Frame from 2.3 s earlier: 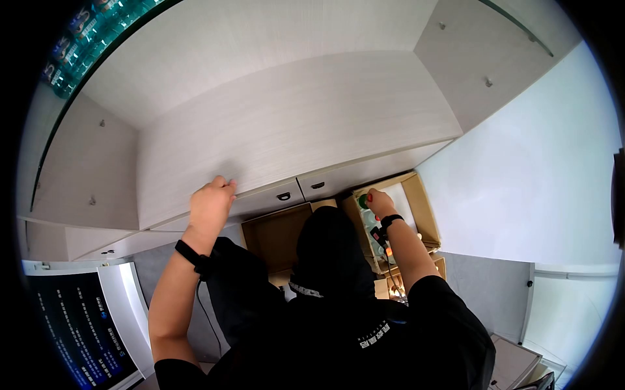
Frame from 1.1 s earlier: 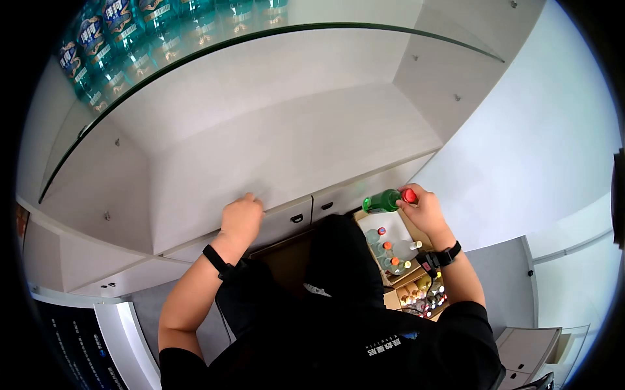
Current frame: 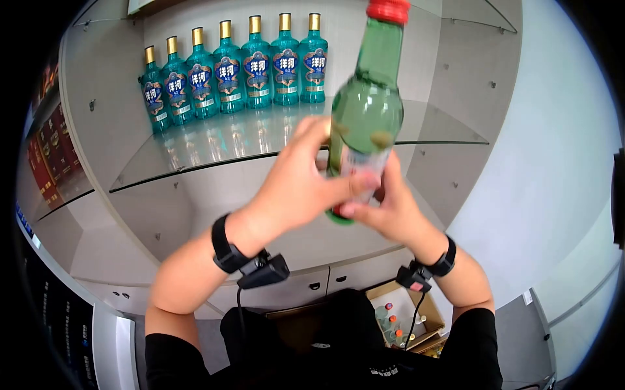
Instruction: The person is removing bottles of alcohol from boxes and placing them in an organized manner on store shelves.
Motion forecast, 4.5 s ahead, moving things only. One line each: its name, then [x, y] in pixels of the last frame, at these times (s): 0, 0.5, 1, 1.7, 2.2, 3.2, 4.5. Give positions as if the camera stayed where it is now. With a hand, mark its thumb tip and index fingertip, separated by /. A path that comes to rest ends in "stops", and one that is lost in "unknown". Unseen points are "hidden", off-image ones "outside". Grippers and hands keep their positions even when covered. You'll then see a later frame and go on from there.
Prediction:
green glass bottle with red cap: [366, 117] [349, 55] [343, 64] [341, 69] [339, 68] [339, 63] [332, 63]
left hand: [370, 178]/[352, 119] [364, 76]/[344, 48] [353, 74]/[336, 55] [351, 81]/[336, 58] [321, 104]/[310, 80] [286, 146]/[280, 133] [284, 139]/[278, 129]
right hand: [337, 211]/[364, 129] [339, 111]/[355, 55] [333, 108]/[346, 66] [334, 103]/[347, 69] [348, 80]/[340, 34] [342, 62]/[337, 36] [331, 72]/[337, 41]

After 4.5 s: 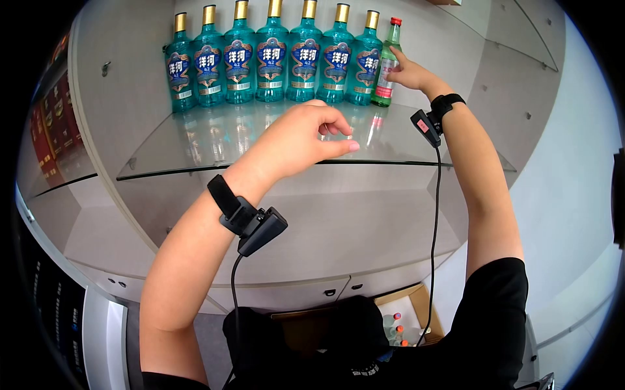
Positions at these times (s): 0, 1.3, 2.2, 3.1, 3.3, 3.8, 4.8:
clear bottle with green label and red cap: [389, 322] [389, 322] [401, 310] [373, 287] [368, 264] [438, 161] [414, 80]
left hand: [352, 145]/[344, 132] [311, 286]/[312, 284] [322, 301]/[320, 299] [358, 315]/[360, 284] [358, 301]/[358, 265] [405, 250]/[395, 186] [390, 134]/[383, 85]
right hand: [384, 75]/[391, 44] [401, 312]/[402, 305] [408, 310]/[411, 306] [392, 280]/[395, 244] [370, 287]/[385, 236] [416, 220]/[456, 140] [406, 85]/[427, 43]

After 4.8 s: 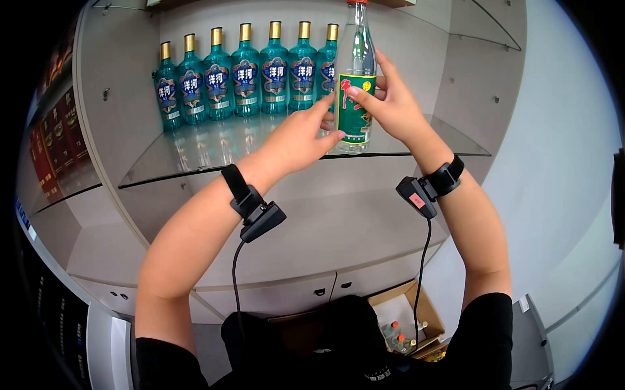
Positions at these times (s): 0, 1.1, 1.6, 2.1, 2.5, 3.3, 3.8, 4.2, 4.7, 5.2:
clear bottle with green label and red cap: [355, 83] [358, 84] [384, 81] [380, 80] [380, 79] [376, 78] [374, 76] [372, 75] [370, 75] [372, 118]
left hand: [342, 133]/[335, 91] [331, 139]/[329, 101] [329, 146]/[333, 135] stops
right hand: [348, 89]/[371, 48] [352, 89]/[374, 55] [382, 87]/[399, 52] [386, 65]/[383, 45] [385, 71]/[377, 54] [377, 78]/[374, 52] [376, 77]/[372, 52] [376, 79]/[370, 51] [369, 82]/[369, 51] [376, 79]/[376, 56]

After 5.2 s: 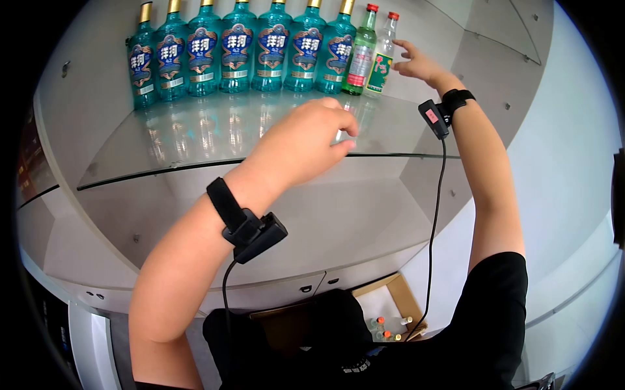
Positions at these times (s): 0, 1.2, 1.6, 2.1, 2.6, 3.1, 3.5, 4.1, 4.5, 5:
clear bottle with gold label and orange cap: [373, 326] [373, 326] [376, 323] [404, 300] [390, 278] [448, 176] [456, 102] [421, 70] [412, 74] [425, 78]
left hand: [348, 140]/[348, 132] [298, 298]/[303, 295] [297, 301]/[300, 300] [329, 308]/[336, 294] [371, 303]/[367, 261] [437, 233]/[422, 165] [442, 130]/[433, 86] [419, 96]/[386, 53] [409, 96]/[378, 55] [420, 99]/[387, 56]
right hand: [391, 64]/[393, 39] [378, 323]/[385, 312] [377, 319]/[378, 316] [410, 297]/[415, 290] [397, 256]/[408, 227] [393, 251]/[422, 180] [420, 155]/[434, 103] [398, 122]/[403, 82] [390, 122]/[396, 85] [395, 112]/[444, 55]

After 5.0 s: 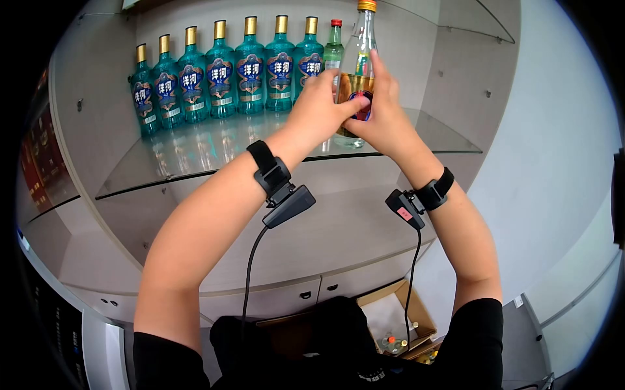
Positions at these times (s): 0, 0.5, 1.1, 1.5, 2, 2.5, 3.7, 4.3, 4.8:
clear bottle with gold label and orange cap: [357, 78] [391, 83] [399, 84] [393, 81] [383, 75] [378, 73] hidden hidden hidden
left hand: [364, 99]/[333, 67] [315, 139]/[308, 117] [307, 157]/[302, 141] [306, 161]/[301, 144] [302, 160]/[297, 150] [302, 160]/[297, 151] [295, 158]/[294, 148] [328, 243]/[334, 242] [342, 301]/[343, 298]
right hand: [344, 115]/[378, 52] [379, 111]/[412, 55] [393, 77]/[418, 59] [386, 74]/[404, 66] [375, 71]/[391, 65] [373, 75]/[381, 71] [445, 142]/[435, 129] [385, 336]/[386, 329] [389, 338]/[390, 335]

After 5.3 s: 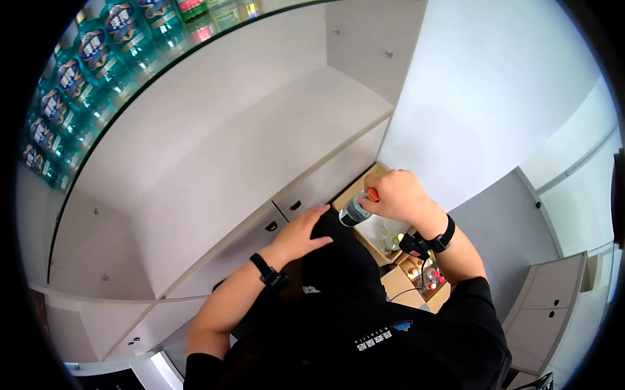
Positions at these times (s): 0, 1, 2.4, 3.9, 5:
clear bottle with gold label and orange cap: [356, 211] [220, 165] outside outside outside
left hand: [330, 237]/[326, 205] [260, 221]/[239, 179] [125, 106]/[118, 102] [124, 105]/[117, 104] [124, 110]/[115, 108]
right hand: [364, 198]/[376, 190] [259, 230]/[249, 166] outside outside outside

